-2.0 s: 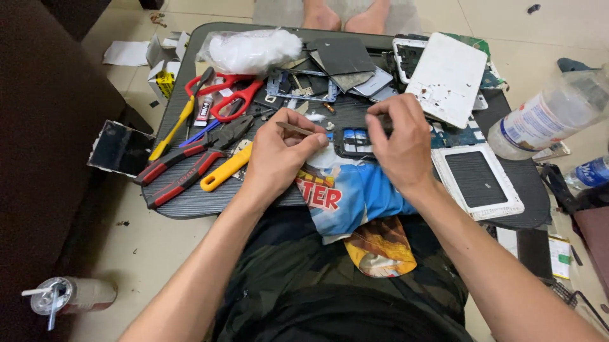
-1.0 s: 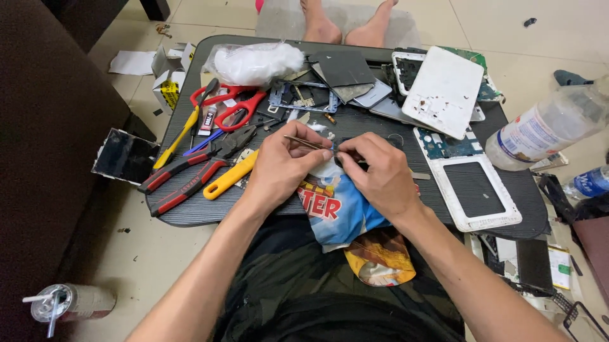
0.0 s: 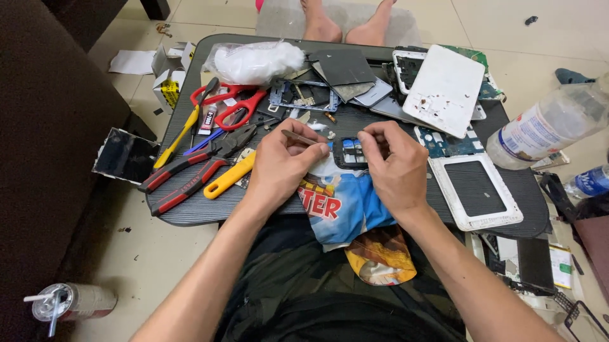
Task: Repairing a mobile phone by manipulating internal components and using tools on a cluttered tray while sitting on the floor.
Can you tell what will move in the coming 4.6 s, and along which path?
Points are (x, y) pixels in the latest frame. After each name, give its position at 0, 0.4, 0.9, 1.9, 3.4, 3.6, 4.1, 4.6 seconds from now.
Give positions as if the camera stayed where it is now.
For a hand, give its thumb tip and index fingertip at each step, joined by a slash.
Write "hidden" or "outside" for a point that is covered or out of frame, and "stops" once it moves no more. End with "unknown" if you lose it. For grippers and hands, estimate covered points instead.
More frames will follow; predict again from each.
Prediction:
metal tweezers: (303, 139) (302, 138) (305, 145) (315, 139) stops
left hand: (324, 152)/(317, 140) (322, 152)/(316, 143) (323, 152)/(316, 147) (329, 151)/(324, 152) stops
right hand: (364, 131)/(362, 136) (368, 129)/(368, 133) (364, 129)/(370, 123) (352, 144)/(350, 140) stops

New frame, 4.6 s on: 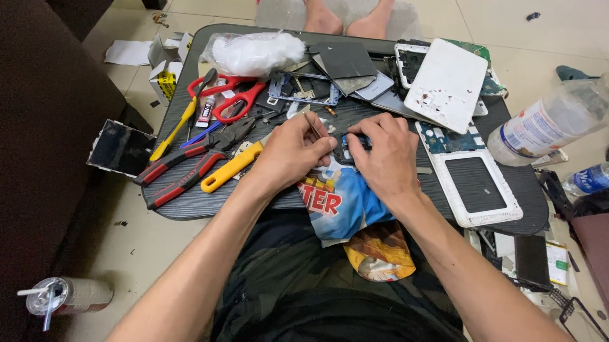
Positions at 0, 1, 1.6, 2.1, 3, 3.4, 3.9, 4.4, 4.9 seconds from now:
metal tweezers: (313, 127) (319, 128) (336, 121) (300, 118) (307, 127) (312, 129) (305, 128) (304, 127) (300, 125)
left hand: (327, 143)/(325, 143) (332, 145)/(329, 145) (340, 142)/(328, 136) (322, 131)/(315, 130) (321, 137)/(322, 138) (325, 142)/(327, 144) (319, 136)/(322, 139) (317, 134)/(320, 138) (319, 136)/(318, 142)
right hand: (351, 136)/(350, 134) (351, 136)/(350, 134) (349, 136)/(349, 135) (347, 145)/(354, 136) (346, 160)/(354, 132) stops

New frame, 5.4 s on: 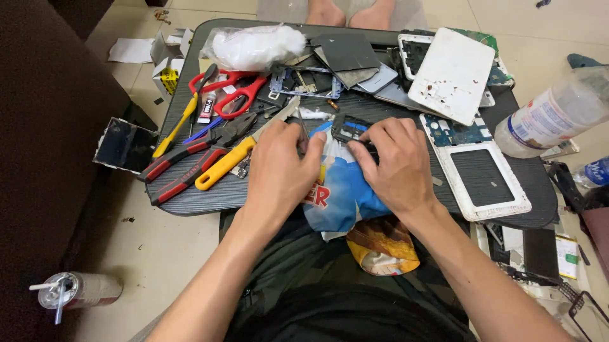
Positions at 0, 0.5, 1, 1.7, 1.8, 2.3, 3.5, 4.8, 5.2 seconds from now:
metal tweezers: (303, 131) (314, 141) (318, 144) (318, 138) (318, 138) stops
flat metal pry tool: (436, 181) (436, 181) (390, 167) (318, 115) (325, 130) (322, 143) (325, 143) (313, 151) (329, 141)
left hand: (322, 138)/(303, 157) (323, 153)/(302, 146) (330, 145)/(318, 132) (318, 129)/(324, 134) (322, 137)/(321, 138) (321, 144)/(311, 149) (325, 141)/(313, 148) (333, 145)/(317, 137) (333, 145)/(324, 143)
right hand: (351, 142)/(362, 140) (355, 132)/(369, 137) (402, 181)/(405, 172) (354, 140)/(360, 120) (352, 144)/(364, 117) (351, 151)/(361, 119) (344, 142)/(360, 122) (358, 136)/(368, 131) (351, 139)/(356, 138)

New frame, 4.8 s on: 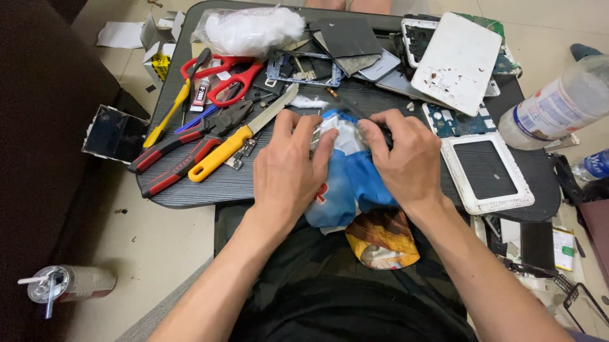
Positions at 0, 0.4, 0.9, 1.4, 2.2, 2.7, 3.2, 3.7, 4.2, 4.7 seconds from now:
black phone body: (369, 123) (365, 129) (360, 131) (357, 131) (355, 132) (353, 132) stops
flat metal pry tool: (317, 136) (334, 127) (332, 126) (333, 132) (322, 130) (322, 131) (321, 130) (322, 136) (323, 138) (334, 144)
left hand: (334, 133)/(317, 125) (334, 133)/(325, 131) (329, 132)/(322, 129) (327, 135)/(322, 133) (321, 138)/(314, 133) (319, 139)/(317, 135) (318, 139)/(315, 137) (318, 143)/(315, 140) (322, 146)/(318, 144) (331, 151)/(327, 144)
right hand: (360, 124)/(371, 119) (353, 127)/(357, 126) (350, 132)/(354, 123) (347, 135)/(355, 122) (344, 141)/(354, 123) (344, 141)/(354, 123) (344, 142)/(353, 122) (343, 143)/(352, 122) (341, 143)/(350, 122) (345, 139)/(351, 123)

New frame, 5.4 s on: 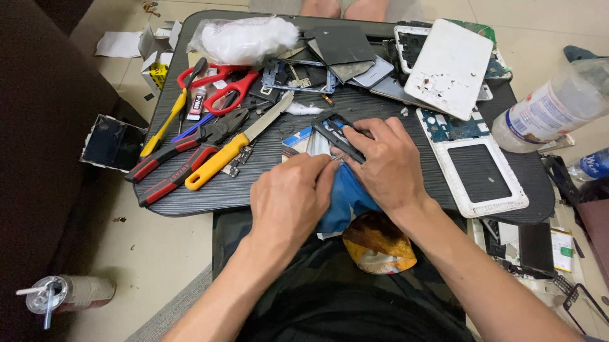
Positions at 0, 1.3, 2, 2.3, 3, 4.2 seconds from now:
left hand: (334, 164)/(332, 163) (328, 165)/(327, 160) (317, 161)/(320, 153) (317, 160)/(317, 157) stops
right hand: (337, 147)/(344, 125) (339, 152)/(344, 127) (348, 142)/(342, 124) (345, 141)/(342, 122) stops

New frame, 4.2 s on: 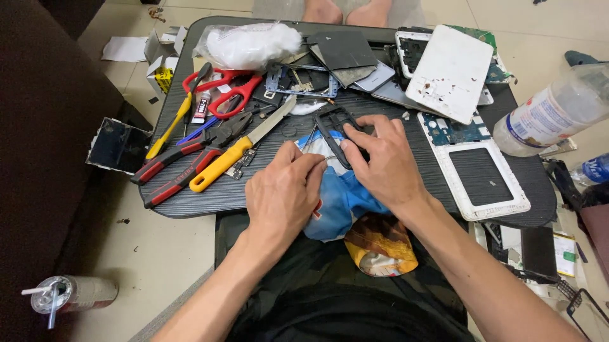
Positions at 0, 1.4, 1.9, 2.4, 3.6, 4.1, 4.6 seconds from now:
black phone body: (342, 137) (341, 137) (342, 137) (340, 137) (356, 144) (363, 151) (366, 146)
flat metal pry tool: (329, 159) (329, 157) (333, 165) (331, 163) (314, 141) (320, 147) (323, 147)
left hand: (322, 164)/(320, 162) (323, 163)/(319, 163) (326, 168)/(323, 169) (324, 168)/(321, 168) (305, 141)/(307, 137) (320, 150)/(319, 144) (324, 151)/(324, 142)
right hand: (343, 142)/(343, 127) (343, 143)/(343, 128) (344, 142)/(343, 128) (342, 142)/(342, 127) (343, 156)/(351, 114) (353, 161)/(349, 129) (368, 141)/(359, 119)

